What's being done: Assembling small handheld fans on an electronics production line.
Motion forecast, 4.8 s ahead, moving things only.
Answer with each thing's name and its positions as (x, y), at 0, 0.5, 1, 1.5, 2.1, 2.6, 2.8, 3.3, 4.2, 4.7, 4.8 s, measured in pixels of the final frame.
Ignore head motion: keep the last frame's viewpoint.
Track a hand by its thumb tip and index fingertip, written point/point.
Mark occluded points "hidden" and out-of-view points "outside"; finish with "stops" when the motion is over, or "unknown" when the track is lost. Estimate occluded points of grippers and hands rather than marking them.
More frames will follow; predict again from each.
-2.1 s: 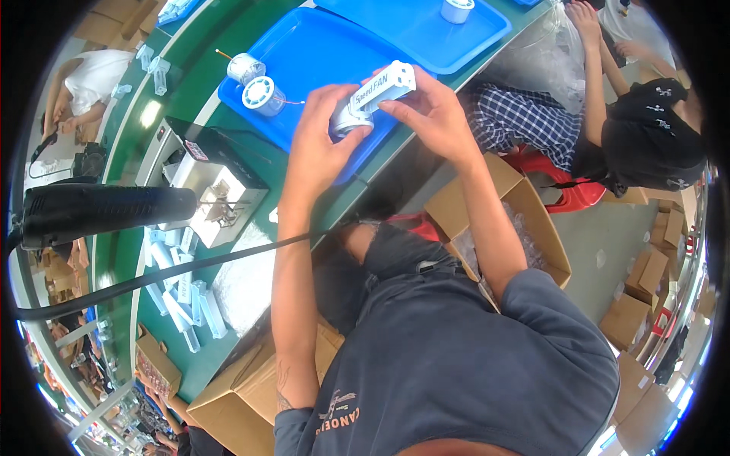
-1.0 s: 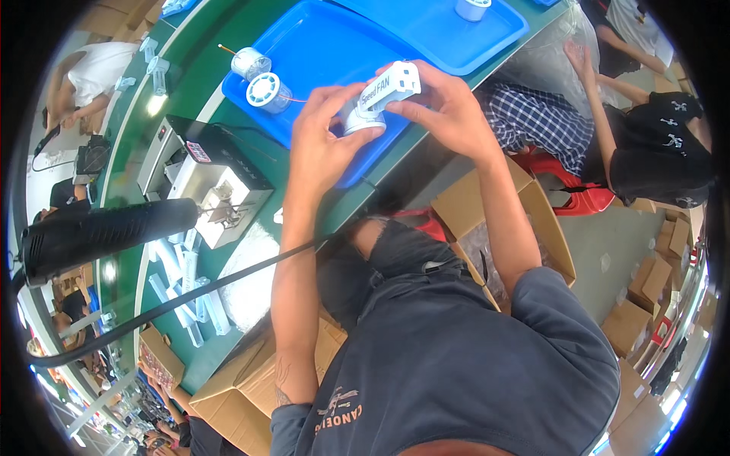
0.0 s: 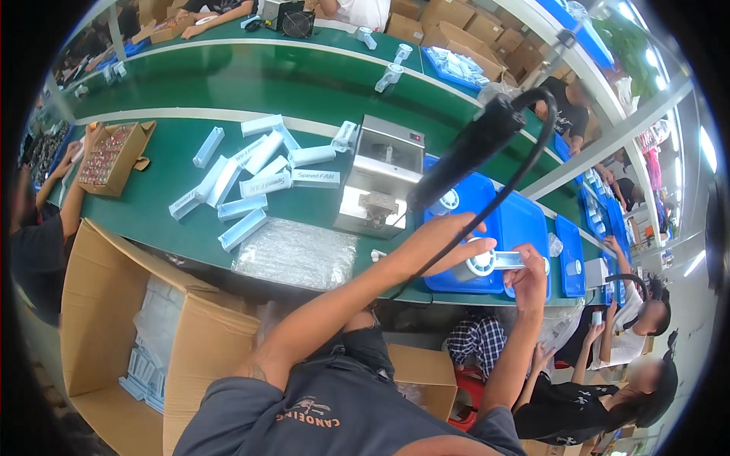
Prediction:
light blue handheld fan: (488, 261) (469, 227) (502, 146) (481, 127) (429, 74) (410, 64) (410, 63) (410, 63) (410, 63) hidden hidden
light blue handheld fan: (389, 78) (389, 78) (389, 78) (389, 78) (389, 78) (389, 78) (378, 75) (381, 62) (381, 53) hidden hidden
left hand: (488, 249)/(483, 229) (357, 249)/(367, 248) (302, 241)/(305, 240) (304, 243)/(306, 241) (304, 256)/(305, 251) (307, 259)/(308, 251) (307, 263)/(308, 255) (307, 265)/(306, 255) (293, 260)/(296, 256) (298, 226)/(301, 226) (298, 224)/(301, 224)
right hand: (527, 251)/(515, 254) (508, 224)/(492, 225) (534, 178)/(524, 176) (487, 134)/(476, 135) (436, 82)/(439, 87) (401, 75)/(415, 74) (362, 84)/(380, 93) (373, 77)/(385, 80) (391, 83)/(394, 82) (442, 205)/(446, 200) (425, 230)/(432, 225)

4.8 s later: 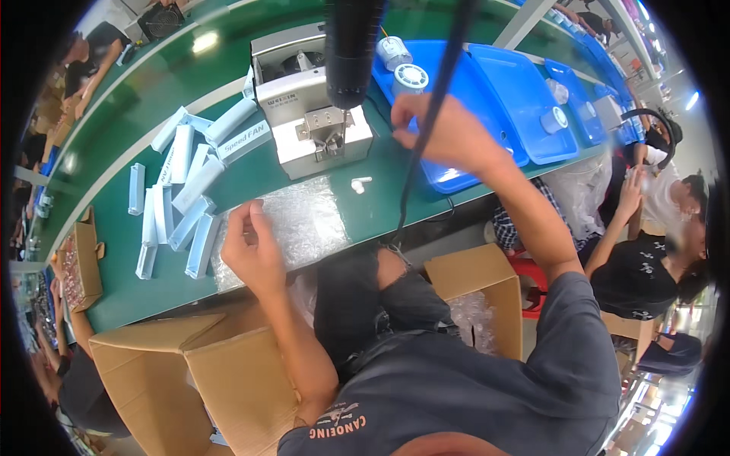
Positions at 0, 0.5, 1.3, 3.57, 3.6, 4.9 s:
black electric screwdriver: (352, 46) (352, 46) (352, 46) outside outside outside
thin metal rod: hidden hidden hidden (192, 59) (188, 56) (237, 90)
left hand: (254, 207)/(259, 203) (264, 211)/(267, 207) (343, 140)/(336, 137) (190, 126)/(182, 105) (195, 124)/(184, 102) (251, 115)/(234, 104)
right hand: (403, 131)/(408, 121) (378, 135)/(375, 122) (376, 105)/(371, 95) (234, 99)/(239, 97) (235, 94)/(241, 92) (317, 167)/(318, 161)

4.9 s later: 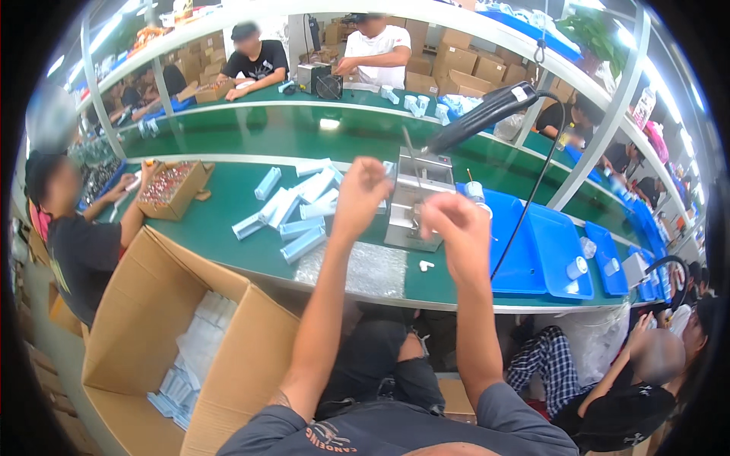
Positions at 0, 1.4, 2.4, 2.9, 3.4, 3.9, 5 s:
round fan head with wire: (484, 214) (484, 214) (484, 214) (484, 214) (505, 253) (490, 252) (512, 261)
light blue fan handle shell: (319, 209) (319, 209) (319, 209) (347, 215) (401, 256) (421, 277) (481, 254)
left hand: (391, 183)/(384, 171) (376, 249)/(377, 247) (362, 242)/(363, 259) (360, 215)/(358, 201) (408, 243)/(399, 223) (459, 259)/(461, 235) (509, 254)/(513, 232)
right hand: (428, 211)/(428, 211) (442, 223)/(438, 216) (545, 240)/(550, 233) (489, 235)/(489, 245) (512, 240)/(508, 242) (490, 246)/(491, 241) (515, 247)/(525, 234)

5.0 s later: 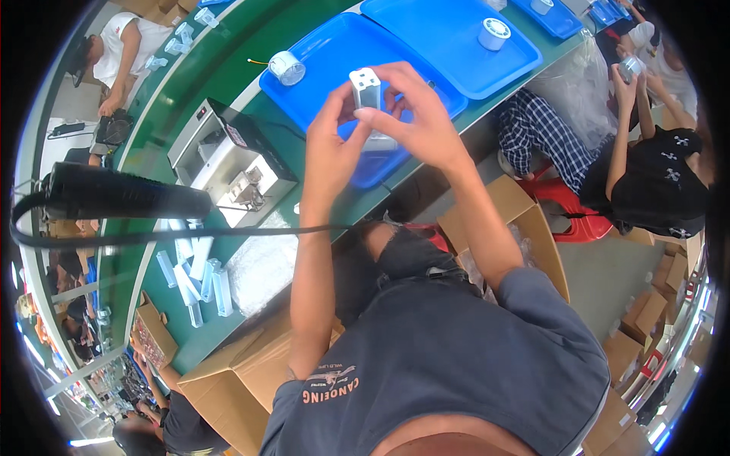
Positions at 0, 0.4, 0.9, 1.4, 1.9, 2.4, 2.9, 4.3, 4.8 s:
round fan head with wire: (379, 133) (376, 132) (366, 124) (368, 128) (369, 128) (375, 130) (375, 155) (218, 7) hidden
light blue fan handle shell: (366, 97) (385, 107) (379, 99) (372, 109) (373, 106) (377, 101) (406, 121) (238, 5) hidden
round fan head with wire: (286, 68) (286, 68) (286, 68) (286, 68) (286, 68) (286, 68) (286, 68) hidden (267, 80)
left hand: (372, 115)/(355, 84) (396, 150)/(372, 101) (385, 140)/(365, 98) (388, 141)/(366, 99) (393, 140)/(363, 101) (394, 141)/(371, 108) (346, 142)/(336, 120) (285, 279)/(271, 275) (260, 268)/(256, 266)
right hand: (368, 111)/(370, 77) (382, 116)/(384, 87) (375, 111)/(377, 78) (374, 121)/(368, 91) (375, 118)/(368, 85) (373, 113)/(366, 80) (415, 87)/(419, 96) (245, 4)/outside (297, 60)/(286, 41)

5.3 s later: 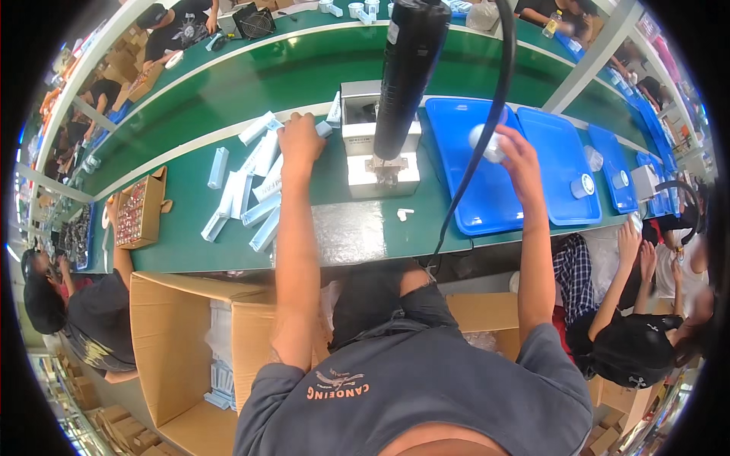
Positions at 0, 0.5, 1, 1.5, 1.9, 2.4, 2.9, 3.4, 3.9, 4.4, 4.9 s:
round fan head with wire: (488, 142) (436, 293) (373, 254) (363, 239) (365, 237) (365, 230) (354, 237) stops
light blue fan handle shell: (314, 135) (312, 188) (311, 195) (328, 193) (352, 201) (372, 198) (377, 216) (374, 209) (381, 223) (379, 226) (382, 220)
left hand: (315, 134)/(311, 121) (309, 182)/(313, 151) (288, 186)/(310, 170) (306, 186)/(317, 166) (345, 203)/(350, 178) (371, 226)/(363, 185) (370, 254)/(364, 209) (375, 251)/(362, 207) (380, 248)/(364, 206) stops
right hand: (500, 139)/(492, 128) (447, 309)/(415, 268) (360, 255)/(357, 237) (355, 253)/(358, 212) (368, 234)/(370, 189) (367, 218)/(367, 186) (362, 235)/(373, 195) (363, 226)/(370, 192) (372, 235)/(376, 205) (377, 234)/(369, 211) (382, 234)/(376, 206)

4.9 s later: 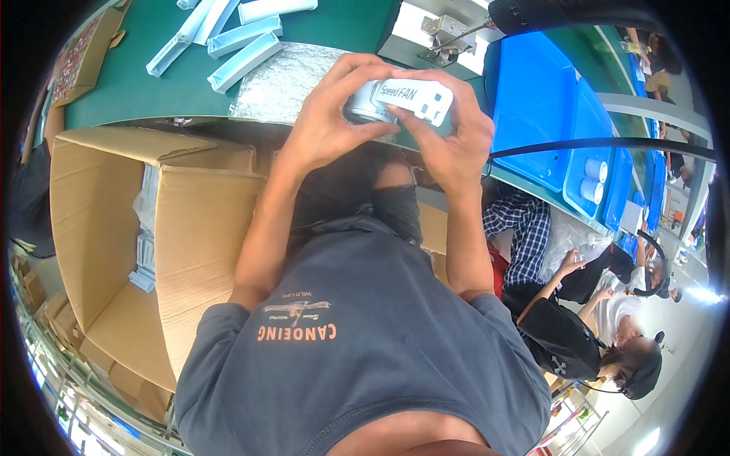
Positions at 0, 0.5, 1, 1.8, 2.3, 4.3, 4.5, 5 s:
round fan head with wire: (367, 103) (356, 190) (525, 164) (518, 32) (518, 32) hidden hidden hidden
light blue fan handle shell: (411, 97) (433, 165) (578, 188) (532, 72) stops
light blue fan handle shell: outside outside outside outside (350, 1) (421, 89) (426, 91) (420, 117)
round fan head with wire: (595, 170) (595, 170) (595, 170) (595, 170) (599, 161) (378, 114) (377, 110) (370, 115)
left hand: (392, 126)/(396, 75) (373, 203)/(396, 148) (376, 22)/(380, 27) outside (331, 20)/(337, 3) (393, 130)/(394, 81) (387, 137)/(389, 81) (378, 139)/(390, 87)
right hand: (403, 113)/(417, 76) (441, 155)/(437, 134) (590, 176)/(567, 169) (553, 107)/(563, 106) (591, 162)/(609, 156) (410, 109)/(421, 77) (416, 111)/(425, 77) (410, 127)/(421, 94)

